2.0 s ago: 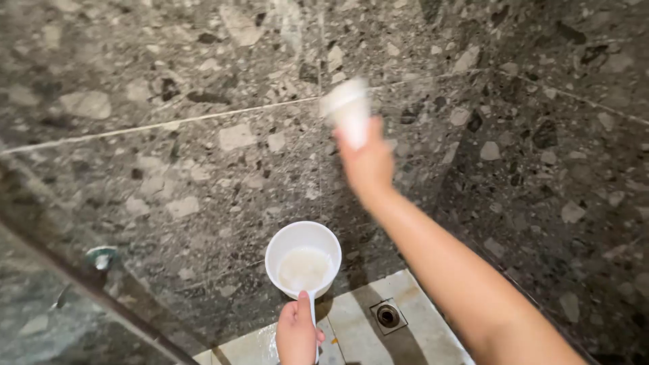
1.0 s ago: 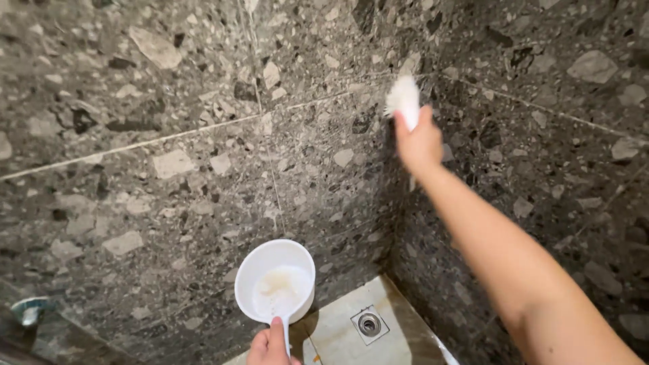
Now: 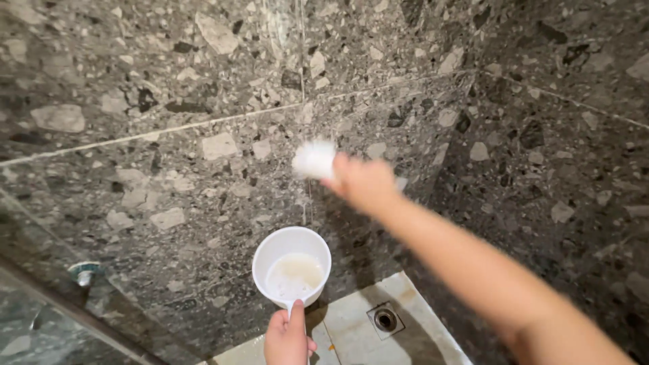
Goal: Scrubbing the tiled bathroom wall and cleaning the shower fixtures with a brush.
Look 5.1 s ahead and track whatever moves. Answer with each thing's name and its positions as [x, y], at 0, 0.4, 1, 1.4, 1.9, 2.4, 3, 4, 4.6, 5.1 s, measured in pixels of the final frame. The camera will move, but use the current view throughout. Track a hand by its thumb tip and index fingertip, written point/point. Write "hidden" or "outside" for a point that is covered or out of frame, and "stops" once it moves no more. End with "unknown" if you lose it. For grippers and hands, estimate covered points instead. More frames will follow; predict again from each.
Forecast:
white hand scrub brush: [331, 165] [317, 157] [334, 197] [330, 217] [317, 285] [365, 182] [338, 239] [375, 216] [369, 225] [419, 184]
white plastic water dipper: [292, 269] [291, 274] [286, 280] [292, 281] [300, 282] [294, 279] [284, 285] [297, 275] [303, 273] [315, 271]
left hand: [298, 302]/[301, 322] [295, 307]/[298, 327] [290, 312]/[294, 332] [296, 311]/[298, 331] [310, 313]/[308, 334] [299, 310]/[302, 329] [287, 312]/[288, 333] [300, 307]/[301, 328] [306, 305]/[305, 326] [317, 305]/[316, 324]
right hand: [326, 167]/[349, 156] [323, 159]/[343, 145] [335, 200]/[351, 185] [340, 208]/[350, 199] [313, 297]/[325, 280] [345, 200]/[359, 199] [332, 242]/[346, 244] [361, 214]/[369, 221] [361, 224]/[368, 229] [417, 188]/[413, 195]

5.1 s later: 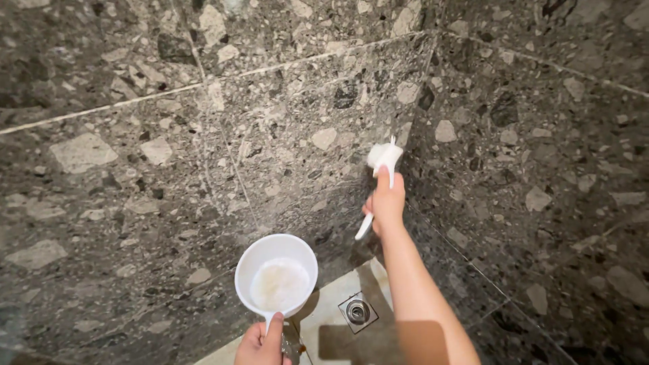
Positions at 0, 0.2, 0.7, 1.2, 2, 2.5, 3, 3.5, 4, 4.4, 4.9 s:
white hand scrub brush: [384, 170] [377, 218] [387, 196] [380, 185] [372, 156] [378, 130] [408, 116] [297, 147] [189, 174] [184, 234] [168, 143]
white plastic water dipper: [276, 277] [277, 275] [283, 266] [266, 271] [261, 277] [260, 275] [257, 277] [265, 280] [205, 326] outside outside
left hand: [280, 316]/[280, 336] [279, 313]/[279, 333] [285, 307]/[285, 327] [270, 311]/[271, 335] [265, 317]/[267, 340] [264, 318]/[266, 335] [261, 319]/[266, 333] [268, 321]/[270, 343] [210, 360]/outside outside outside
right hand: [383, 174]/[379, 182] [381, 207]/[377, 216] [390, 187]/[384, 198] [360, 191]/[371, 194] [361, 164]/[374, 168] [361, 142]/[379, 137] [388, 118]/[405, 124] [297, 162]/[325, 140] [200, 207]/[215, 184] [204, 234]/[211, 222] [180, 186]/[198, 154]

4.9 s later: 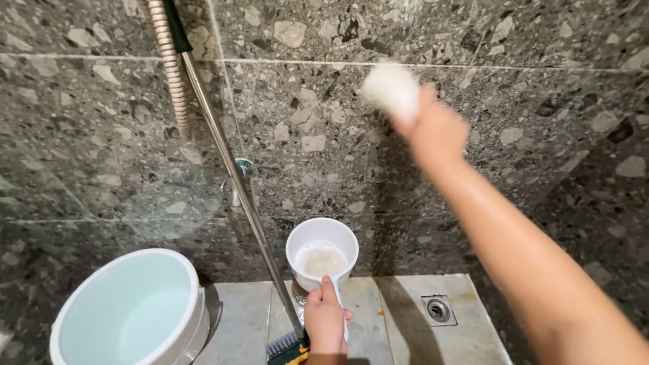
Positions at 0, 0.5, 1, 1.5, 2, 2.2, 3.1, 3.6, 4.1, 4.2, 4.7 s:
white hand scrub brush: [402, 99] [374, 222] [358, 263] [308, 228] [423, 231] [351, 236] [292, 257] [396, 255] [339, 265] [375, 266] [348, 276]
white plastic water dipper: [321, 253] [330, 255] [340, 270] [316, 275] [332, 261] [329, 268] [320, 296] [325, 291] [336, 283] [337, 280] [330, 290]
left hand: [324, 278]/[339, 292] [332, 276]/[339, 296] [350, 287]/[351, 305] [321, 292]/[327, 308] [332, 288]/[333, 305] [331, 293]/[335, 312] [343, 324]/[339, 329] [339, 327]/[332, 333] [344, 316]/[339, 317] [343, 315]/[338, 317] [343, 328]/[337, 335]
right hand: [393, 131]/[416, 113] [368, 239]/[382, 229] [356, 271]/[366, 259] [305, 245]/[320, 237] [415, 243]/[429, 239] [350, 250]/[364, 241] [292, 270]/[304, 262] [390, 266]/[402, 256] [337, 277]/[350, 268] [372, 278]/[383, 268] [346, 282]/[359, 278]

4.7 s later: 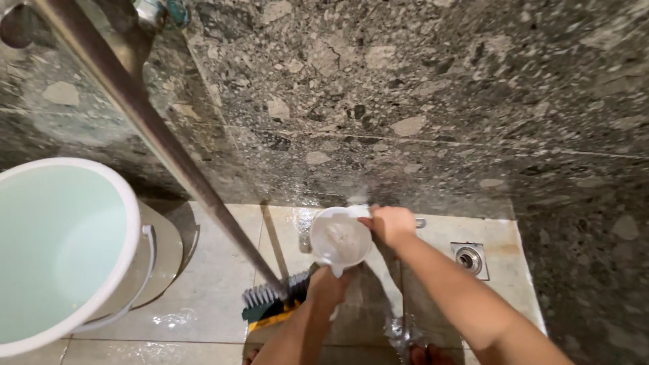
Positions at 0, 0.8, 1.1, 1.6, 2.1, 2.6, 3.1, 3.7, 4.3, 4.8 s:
white hand scrub brush: [363, 213] [326, 234] [299, 249] [241, 203] [350, 214] [333, 211] [309, 214] [395, 226] [411, 220] [404, 214]
white plastic water dipper: [340, 239] [286, 245] [289, 252] [299, 261] stops
left hand: [349, 277]/[340, 280] [279, 278]/[270, 267] [273, 289]/[270, 271] [289, 247]/[257, 246] [273, 244]/[264, 226] [286, 245]/[263, 222] [291, 260]/[280, 243] [325, 244]/[321, 219] [325, 244]/[325, 223] [324, 234]/[323, 214]
right hand: [360, 221]/[376, 217] [344, 255]/[348, 250] [300, 261]/[305, 251] [257, 216]/[244, 208] [358, 228]/[340, 216] [336, 220]/[344, 212] [317, 228]/[300, 220] [410, 246]/[390, 234] [412, 233]/[429, 234] [408, 231]/[419, 228]

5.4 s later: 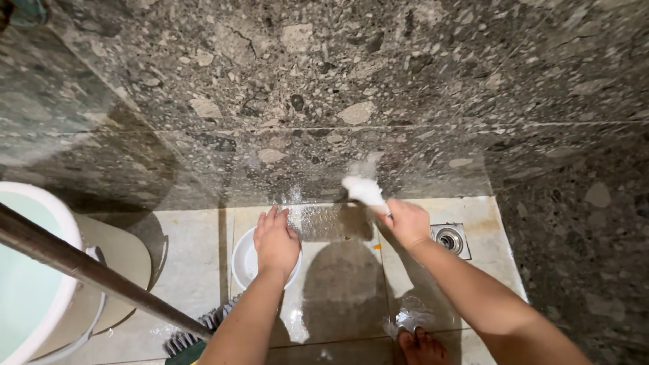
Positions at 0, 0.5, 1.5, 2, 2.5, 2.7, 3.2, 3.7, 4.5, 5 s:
white hand scrub brush: [372, 198] [343, 209] [279, 200] [269, 211] [279, 205] [346, 187] [426, 183] [444, 168] [549, 174] [601, 149]
left hand: [288, 230]/[286, 211] [282, 233]/[278, 212] [246, 248]/[244, 231] [244, 253]/[233, 239] [255, 242]/[236, 225] [277, 228]/[265, 205] [348, 228]/[346, 198] [409, 204]/[407, 165] [456, 186]/[460, 141] [457, 186]/[466, 142]
right hand: [376, 214]/[391, 211] [351, 223]/[361, 215] [285, 215]/[303, 206] [263, 221]/[272, 211] [282, 215]/[294, 204] [345, 202]/[366, 199] [428, 199]/[447, 199] [442, 180]/[454, 177] [560, 177]/[526, 185] [592, 168]/[551, 173]

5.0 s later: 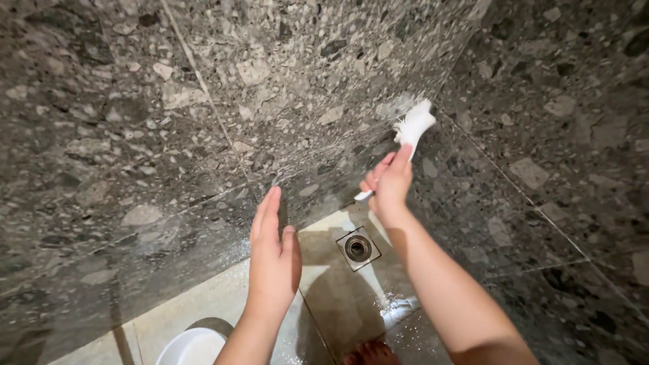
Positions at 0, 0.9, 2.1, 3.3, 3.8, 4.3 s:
white hand scrub brush: [409, 136] [377, 208] [369, 205] [355, 214] [341, 191] [332, 194]
left hand: [287, 230]/[276, 189] [287, 235]/[275, 197] [282, 232]/[271, 194] [273, 241]/[263, 201] [265, 241]/[252, 199] [242, 260]/[228, 217]
right hand: [410, 153]/[387, 168] [372, 213]/[375, 205] [374, 199]/[365, 212] [360, 209]/[351, 222] [342, 202]/[334, 209] [323, 206]/[332, 201]

